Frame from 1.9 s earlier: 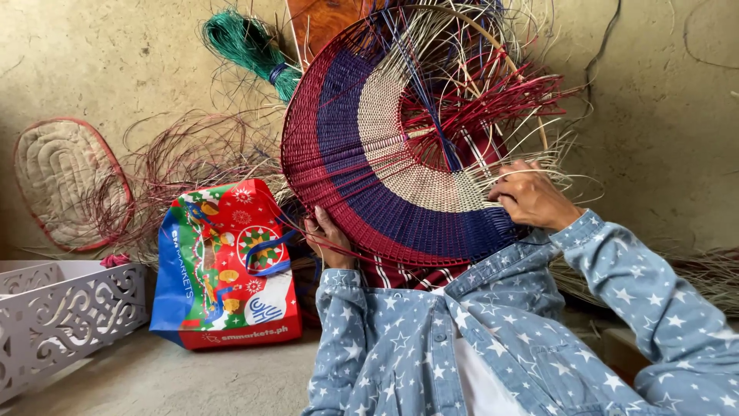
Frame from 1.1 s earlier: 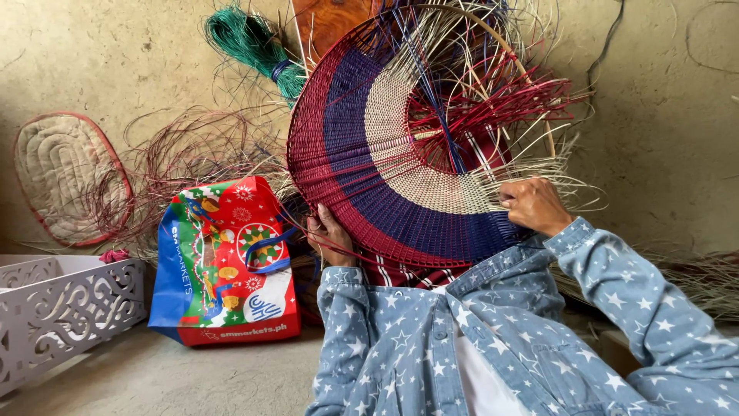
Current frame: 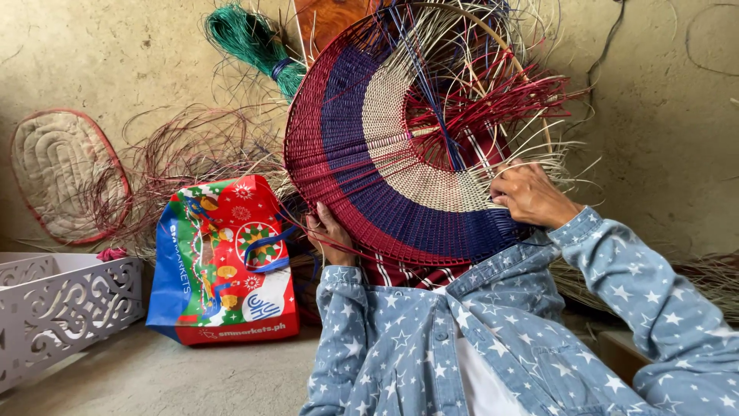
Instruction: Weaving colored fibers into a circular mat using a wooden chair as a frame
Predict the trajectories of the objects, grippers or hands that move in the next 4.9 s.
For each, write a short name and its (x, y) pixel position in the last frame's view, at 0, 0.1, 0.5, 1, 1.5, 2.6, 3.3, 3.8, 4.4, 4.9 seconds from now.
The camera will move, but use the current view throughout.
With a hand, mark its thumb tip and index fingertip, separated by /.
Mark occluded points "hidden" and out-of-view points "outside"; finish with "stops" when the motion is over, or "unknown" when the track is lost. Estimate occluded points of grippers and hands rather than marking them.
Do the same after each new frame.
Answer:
right hand: (496, 200)/(499, 198) (498, 203)/(500, 199) (503, 200)/(504, 204) (512, 198)/(515, 192) (499, 205)/(503, 202) (518, 197)/(505, 198) (498, 206)/(500, 203) (520, 198)/(519, 196) (497, 206)/(499, 203) (494, 203)/(501, 203)

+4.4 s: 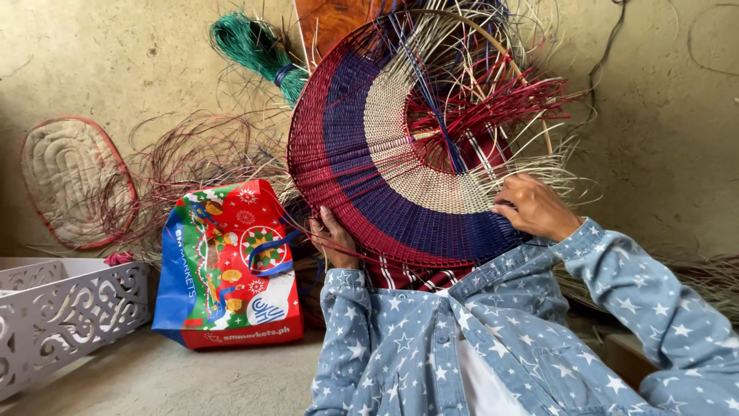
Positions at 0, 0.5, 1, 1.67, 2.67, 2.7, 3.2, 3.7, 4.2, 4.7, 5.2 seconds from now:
red, navy and cream woven mat: (401, 149) (402, 150) (405, 149) (401, 149) (402, 150) (402, 150) (401, 149) (399, 148) (400, 149) (404, 147) (419, 149)
left hand: (329, 205)/(325, 213) (331, 206)/(325, 214) (331, 207)/(328, 215) (328, 205)/(319, 215) (330, 207)/(321, 214) (329, 207)/(321, 214) (328, 208)/(323, 213) (329, 206)/(325, 212) (327, 205)/(319, 212) (331, 203)/(327, 206) (336, 206)/(341, 205)
right hand: (498, 209)/(500, 206) (495, 206)/(501, 206) (510, 205)/(505, 205) (519, 201)/(513, 202) (498, 212)/(499, 208) (498, 212)/(499, 208) (498, 207)/(496, 203) (513, 202)/(514, 198) (491, 211)/(493, 211) (495, 210)/(500, 205) (515, 199)/(501, 188)

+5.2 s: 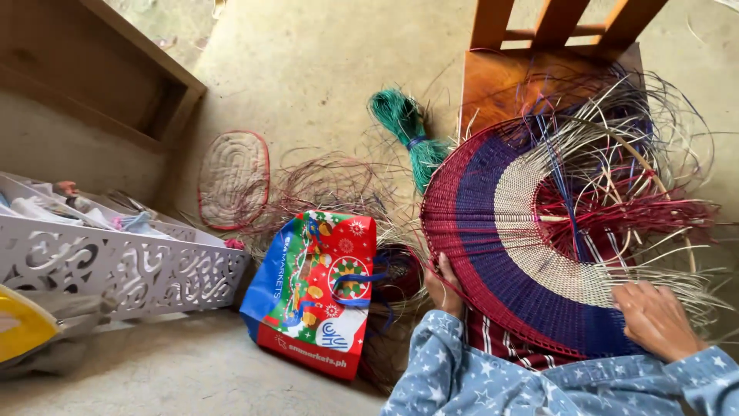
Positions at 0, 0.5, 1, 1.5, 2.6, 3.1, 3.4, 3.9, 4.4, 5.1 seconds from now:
red, navy and cream woven mat: (537, 231) (535, 229) (529, 233) (526, 224) stops
left hand: (442, 256)/(444, 258) (441, 258)/(442, 255) (439, 258)/(439, 257) (437, 258)/(427, 260) stops
right hand: (633, 316)/(618, 298) (639, 314)/(631, 292) (633, 318)/(633, 310) (632, 320)/(626, 316) (646, 311)/(648, 308) (628, 316)/(629, 320) (618, 319)/(625, 320) (640, 320)/(646, 317) (618, 323)/(622, 323) (633, 322)/(636, 312)

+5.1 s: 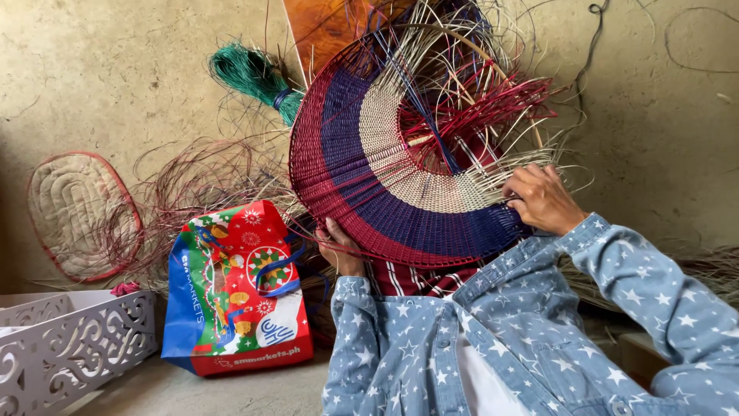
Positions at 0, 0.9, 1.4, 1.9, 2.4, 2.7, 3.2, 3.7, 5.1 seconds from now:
right hand: (511, 205)/(510, 196) (512, 204)/(517, 200) (500, 208)/(505, 206) (515, 201)/(511, 207) (502, 214)/(501, 213) (497, 212)/(499, 210) (499, 218)/(504, 215) (515, 207)/(518, 201) (499, 209)/(503, 208)

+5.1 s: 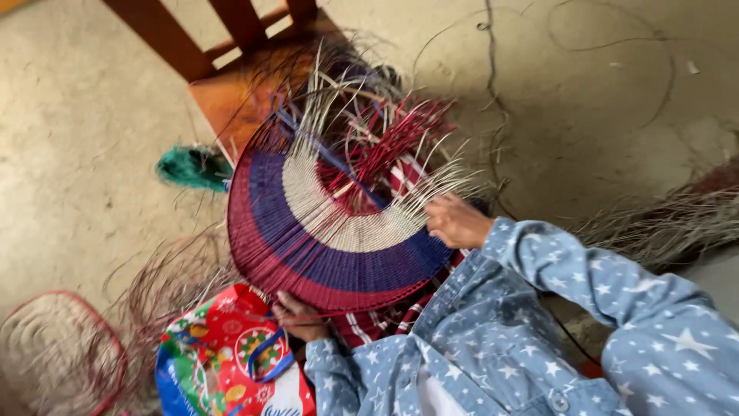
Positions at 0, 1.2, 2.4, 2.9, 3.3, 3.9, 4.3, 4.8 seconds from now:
left hand: (281, 288)/(279, 298) (286, 288)/(290, 293) (352, 321)/(345, 315) (352, 315)/(344, 305) (358, 311)/(356, 314) (361, 307)/(357, 307) stops
right hand: (432, 232)/(436, 229) (439, 217)/(433, 221) (431, 246)/(435, 247) (426, 250)/(426, 248) (431, 234)/(419, 239) (429, 248)/(432, 246) (429, 247)/(431, 245) (429, 255)/(434, 251)

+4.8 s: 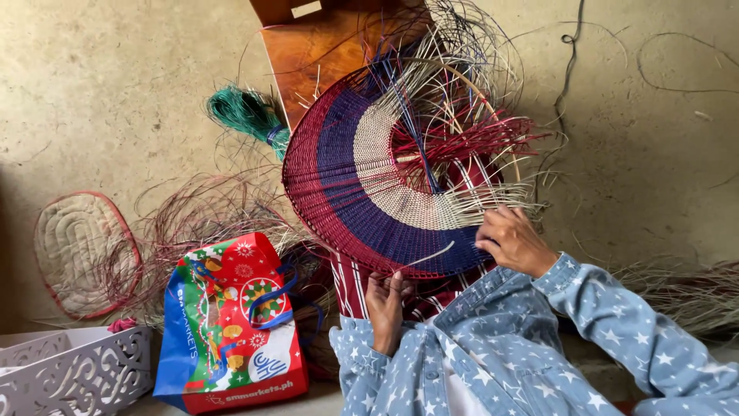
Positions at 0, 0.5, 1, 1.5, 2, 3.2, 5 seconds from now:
red, navy and cream woven mat: (390, 171) (391, 172) (391, 170) (390, 167) (391, 167) hidden (593, 170)
left hand: (396, 274)/(389, 273) (400, 277)/(392, 273) (399, 275)/(391, 266) (380, 239)/(383, 234) (387, 239)/(391, 230) (464, 260)/(465, 235) (299, 88)/(308, 72)
right hand: (478, 245)/(484, 243) (483, 247)/(486, 245) (482, 250)/(485, 242) (451, 272)/(445, 253) (451, 271)/(439, 236) unknown

